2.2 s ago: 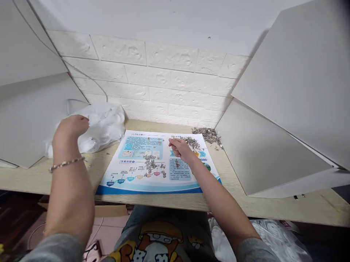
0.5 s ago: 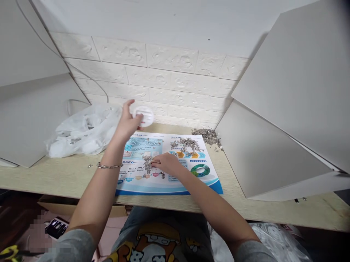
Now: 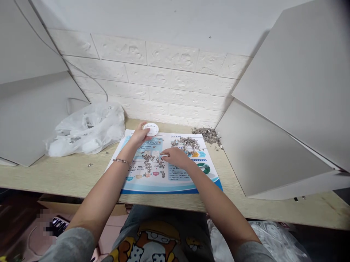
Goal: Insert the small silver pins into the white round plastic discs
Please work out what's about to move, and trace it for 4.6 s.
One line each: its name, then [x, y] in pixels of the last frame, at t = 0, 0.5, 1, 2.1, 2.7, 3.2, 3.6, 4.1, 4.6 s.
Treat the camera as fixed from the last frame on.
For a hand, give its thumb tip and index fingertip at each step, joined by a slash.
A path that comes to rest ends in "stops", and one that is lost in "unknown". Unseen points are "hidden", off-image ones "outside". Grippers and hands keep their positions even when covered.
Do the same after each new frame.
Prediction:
white round plastic disc: [151, 130] [154, 131] [160, 135] [160, 131] [157, 129] [170, 138] [175, 141] [175, 145] [175, 144]
thin wooden stick: [165, 156] [160, 156] [166, 149] [203, 143] [204, 138] [192, 135] [186, 137] stops
left hand: [150, 130]/[148, 122] [154, 130]/[155, 127] [159, 138]/[163, 130] [157, 134]/[158, 130] [153, 128]/[158, 127] [168, 134]/[170, 131] [173, 145]/[177, 132] [173, 150]/[173, 139] [172, 149]/[178, 136]
right hand: [164, 158]/[161, 157] [159, 158]/[157, 160] [163, 150]/[163, 151] [201, 144]/[203, 145] [199, 142]/[199, 144] [184, 138]/[185, 135] [182, 137]/[180, 136] [182, 137]/[180, 136] [181, 139]/[179, 139]

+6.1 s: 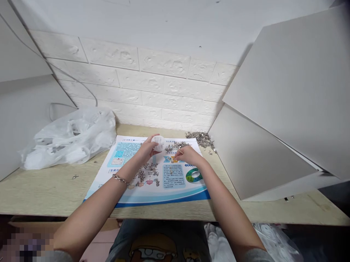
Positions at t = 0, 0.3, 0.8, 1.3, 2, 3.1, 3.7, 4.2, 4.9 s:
white round plastic disc: [159, 143] [157, 143] [159, 146] [159, 145] [164, 151] stops
left hand: [159, 145]/[160, 135] [158, 144]/[159, 135] [160, 144]/[161, 138] [157, 141]/[158, 137] [168, 145]/[171, 147] [167, 154]/[171, 143] [169, 148]/[171, 143] stops
right hand: [177, 159]/[177, 160] [180, 145]/[186, 153] [193, 135]/[194, 135] [195, 133]/[196, 134] [170, 146]/[170, 150] [173, 146]/[172, 144] [172, 147]/[170, 146] [173, 149]/[171, 147] [173, 150]/[171, 148]

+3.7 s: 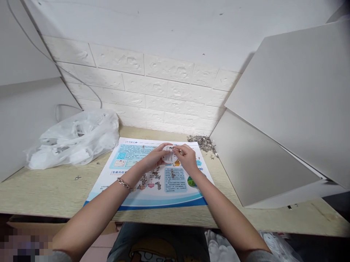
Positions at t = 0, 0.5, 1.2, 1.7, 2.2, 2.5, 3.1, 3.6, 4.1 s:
left hand: [172, 151]/[174, 146] [172, 152]/[173, 147] [172, 152]/[173, 148] [171, 147]/[171, 147] [168, 148]/[169, 149] [172, 151]/[174, 152] [173, 153]/[175, 154] [171, 149]/[174, 155] [172, 154]/[174, 158]
right hand: [174, 150]/[173, 149] [176, 152]/[174, 150] [175, 153]/[174, 151] [174, 152]/[173, 151] [172, 151]/[170, 152] [180, 143]/[177, 153] [173, 146]/[175, 155] [175, 146]/[174, 155] [168, 151]/[173, 158]

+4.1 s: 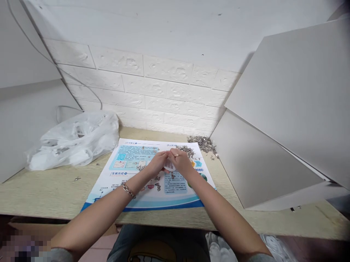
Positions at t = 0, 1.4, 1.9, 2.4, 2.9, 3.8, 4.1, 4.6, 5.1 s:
white round plastic disc: [170, 162] [173, 158] [171, 154] [165, 150] [166, 154] [165, 155] [165, 154] [180, 149] [205, 159]
left hand: [171, 155]/[174, 159] [173, 164]/[178, 151] [170, 157]/[177, 149] [168, 152]/[167, 154] [168, 152]/[170, 151] [168, 153]/[168, 151] [170, 153]/[168, 150] [180, 152]/[186, 149] [189, 135]/[191, 135]
right hand: [168, 151]/[173, 159] [176, 151]/[175, 146] [173, 154]/[177, 158] [173, 155]/[178, 158] [174, 152]/[174, 160] [171, 152]/[175, 163] [170, 153]/[175, 164] [187, 142]/[188, 150] [210, 156]/[216, 158]

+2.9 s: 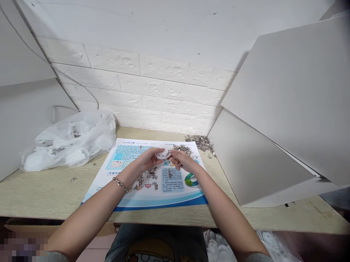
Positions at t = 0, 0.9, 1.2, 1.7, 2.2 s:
white round plastic disc: [163, 154] [162, 154] [162, 153] [177, 148] [202, 158]
left hand: [165, 151]/[167, 151] [165, 152]/[166, 150] [167, 152]/[165, 149] [177, 151]/[183, 148] [187, 134]/[189, 135]
right hand: [170, 151]/[171, 159] [168, 152]/[172, 162] [167, 153]/[172, 163] [184, 142]/[185, 149] [207, 154]/[213, 157]

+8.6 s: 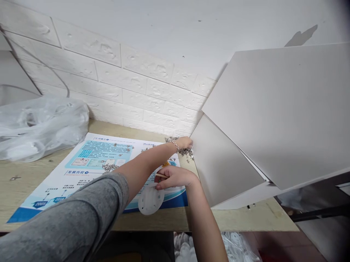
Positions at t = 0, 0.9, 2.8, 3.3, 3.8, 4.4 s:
left hand: [190, 149]/[190, 148] [188, 143]/[186, 144] [186, 141]/[188, 140] unknown

